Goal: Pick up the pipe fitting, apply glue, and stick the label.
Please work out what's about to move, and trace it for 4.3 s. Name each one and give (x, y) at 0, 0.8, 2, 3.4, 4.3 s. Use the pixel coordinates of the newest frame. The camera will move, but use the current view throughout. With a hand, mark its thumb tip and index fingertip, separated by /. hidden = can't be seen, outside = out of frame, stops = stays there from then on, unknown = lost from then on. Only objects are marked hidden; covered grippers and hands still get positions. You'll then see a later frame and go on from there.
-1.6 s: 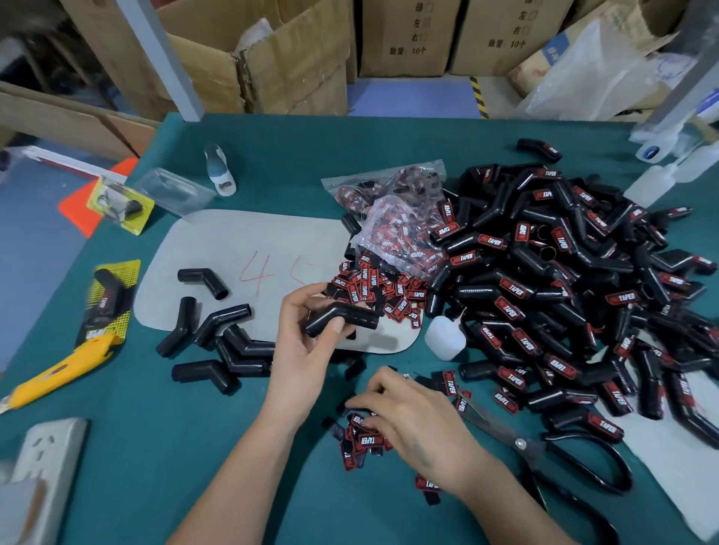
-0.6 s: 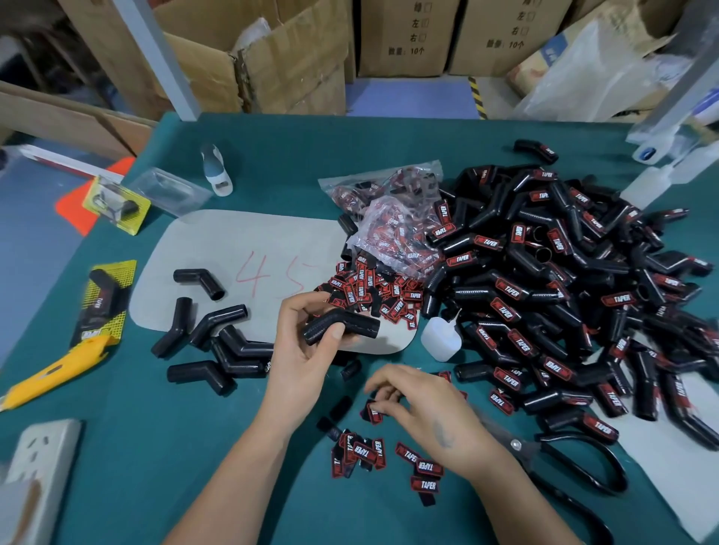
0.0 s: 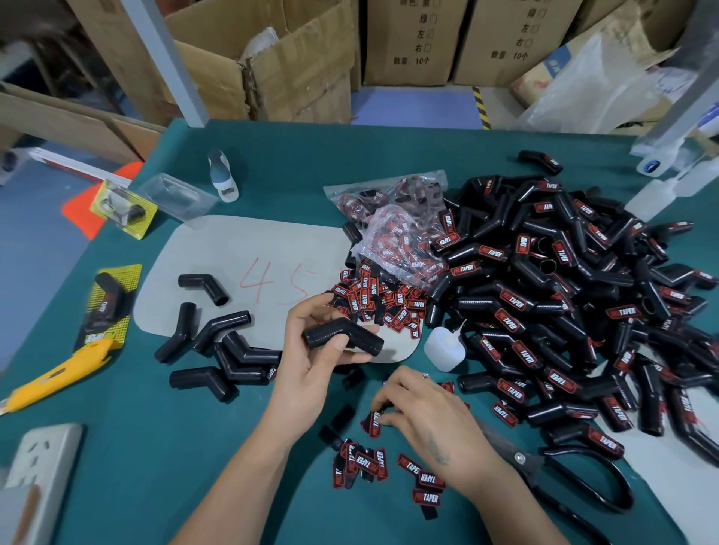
black elbow pipe fitting: (344, 330) (346, 330) (352, 328) (379, 355) (383, 357)
red and black TAPER label: (374, 424) (374, 428) (376, 422) (396, 383) (392, 384)
left hand: (337, 329)/(326, 294) (335, 330)/(325, 285) (348, 339)/(322, 283) (369, 366)/(369, 308) (376, 374)/(380, 314)
right hand: (376, 411)/(373, 405) (376, 412)/(373, 411) (386, 412)/(375, 397) (397, 386)/(400, 388) (392, 385)/(398, 390)

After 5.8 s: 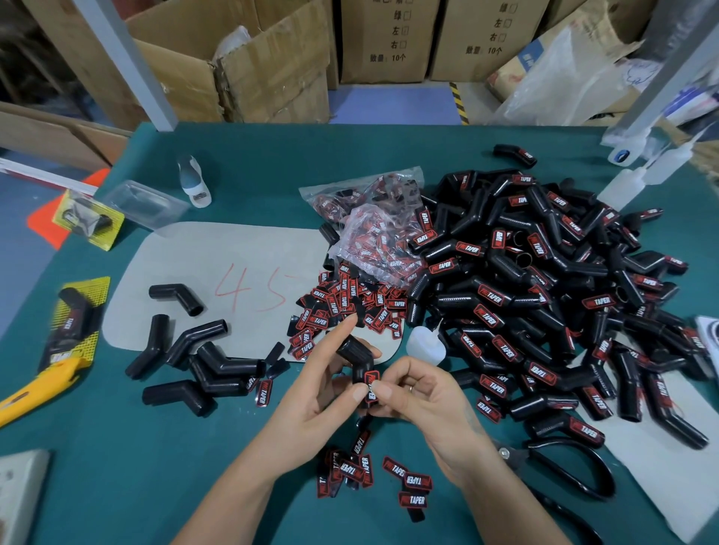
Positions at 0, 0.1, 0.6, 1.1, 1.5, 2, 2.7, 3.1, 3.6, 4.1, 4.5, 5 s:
black elbow pipe fitting: (362, 362) (362, 362) (363, 361) (342, 343) (328, 341) (345, 354) (355, 363) (357, 364) (353, 362) (351, 366) stops
red and black TAPER label: (372, 387) (372, 387) (372, 386) (358, 367) (348, 357) (366, 366) (372, 367) (374, 369) (370, 366) (369, 370) (370, 375) (374, 374)
left hand: (364, 376)/(351, 315) (363, 378)/(349, 315) (363, 379)/(349, 315) (347, 361)/(307, 296) (345, 353)/(291, 293) (360, 370)/(340, 328) (360, 373)/(362, 346) (363, 374)/(365, 348) (363, 367)/(363, 344) (370, 373)/(362, 352) (369, 379)/(361, 358) (359, 375)/(366, 351)
right hand: (373, 388)/(380, 392) (372, 389)/(380, 393) (373, 387)/(378, 391) (376, 378)/(381, 383) (369, 384)/(366, 368) (376, 377)/(372, 370) (378, 382)/(376, 368) (379, 380)/(378, 376) (391, 362)/(376, 369) (379, 378)/(373, 375) (374, 386)/(372, 380) (376, 385)/(372, 375)

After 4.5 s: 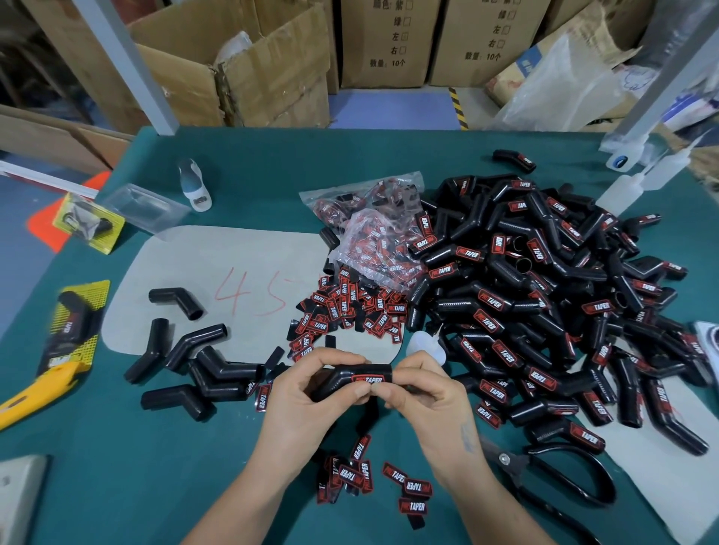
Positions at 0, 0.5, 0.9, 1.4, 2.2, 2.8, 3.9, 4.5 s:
left hand: (369, 384)/(361, 363) (359, 380)/(366, 355) (360, 377)/(366, 352) (364, 381)/(372, 356) (362, 381)/(368, 354) (362, 379)/(368, 351) (361, 381)/(368, 383) (362, 378)/(371, 374)
right hand: (374, 391)/(372, 385) (376, 390)/(372, 380) (375, 389)/(372, 379) (372, 389)/(369, 377) (368, 392)/(365, 378) (371, 389)/(368, 377) (374, 382)/(373, 389) (385, 375)/(378, 394)

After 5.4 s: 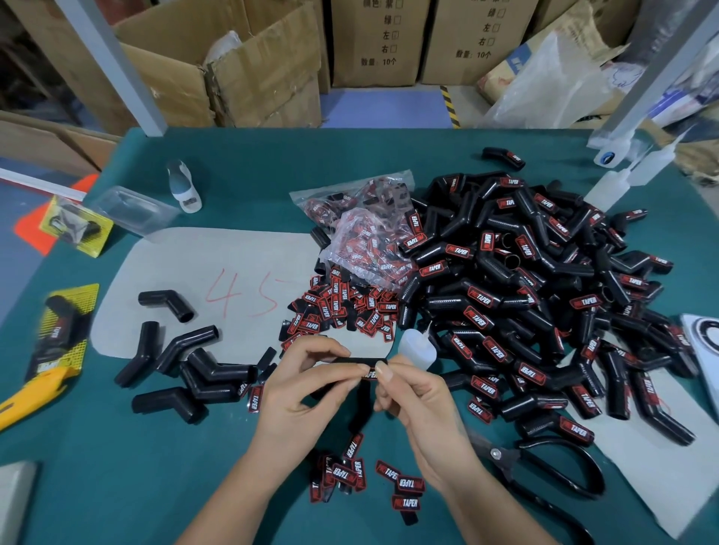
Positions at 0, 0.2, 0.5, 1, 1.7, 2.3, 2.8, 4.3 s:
right hand: (378, 370)/(371, 399) (380, 370)/(374, 401) (378, 367)/(373, 378) (371, 376)/(367, 365) (371, 379)/(372, 367) (372, 379)/(373, 368) (374, 380)/(373, 368) (374, 379)/(373, 359)

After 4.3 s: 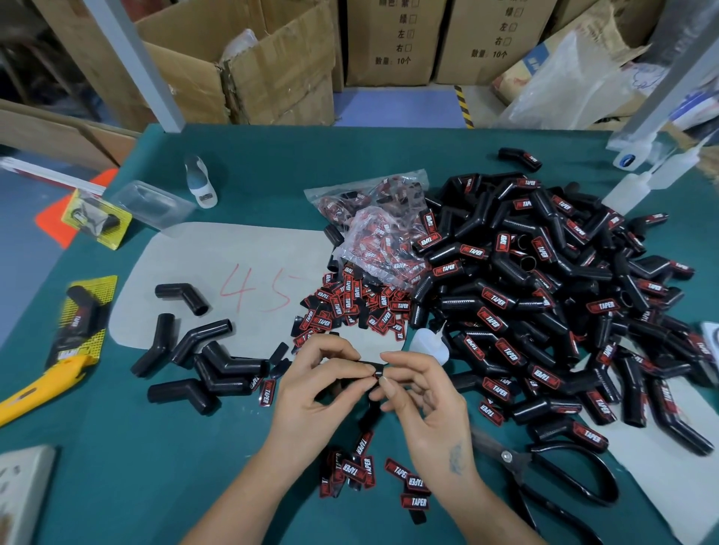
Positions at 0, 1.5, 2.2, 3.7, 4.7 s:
left hand: (368, 375)/(370, 370) (360, 371)/(361, 354) (368, 381)/(362, 349) (362, 371)/(371, 363) (367, 374)/(372, 368)
right hand: (386, 377)/(387, 356) (404, 369)/(395, 338) (381, 375)/(388, 331) (404, 365)/(396, 330) (386, 378)/(396, 334)

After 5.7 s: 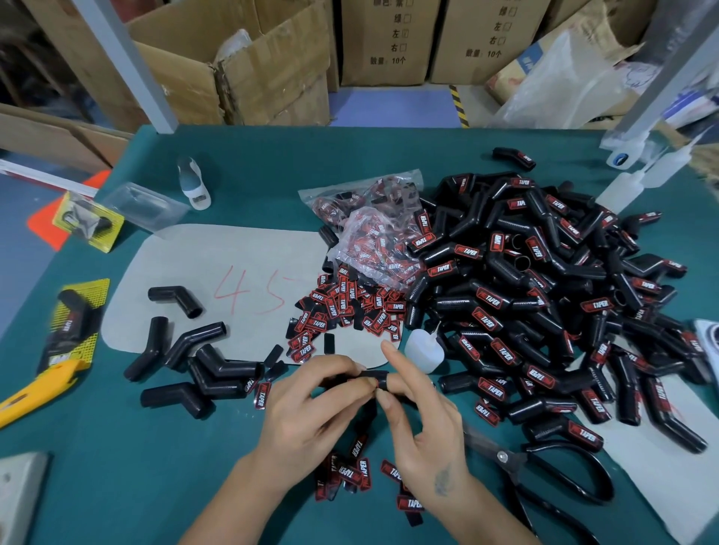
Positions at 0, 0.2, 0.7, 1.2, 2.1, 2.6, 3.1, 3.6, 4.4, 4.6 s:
red and black TAPER label: (379, 385) (378, 386) (373, 387) (370, 387) (372, 385) (376, 382) (370, 380) (370, 376) (368, 376) (371, 386)
left hand: (363, 383)/(367, 374) (364, 384)/(368, 376) (365, 386)/(363, 378) (363, 387)/(350, 378) (361, 382)/(376, 363) (364, 380)/(379, 357) (359, 379)/(374, 356) (354, 369)/(372, 341) (358, 370)/(365, 368) (362, 375)/(370, 371)
right hand: (386, 393)/(392, 342) (387, 393)/(390, 342) (387, 392)/(405, 339) (386, 385)/(409, 328) (376, 383)/(406, 327) (378, 383)/(404, 327) (381, 378)/(403, 324) (385, 373)/(404, 320) (392, 378)/(399, 326) (386, 382)/(393, 330)

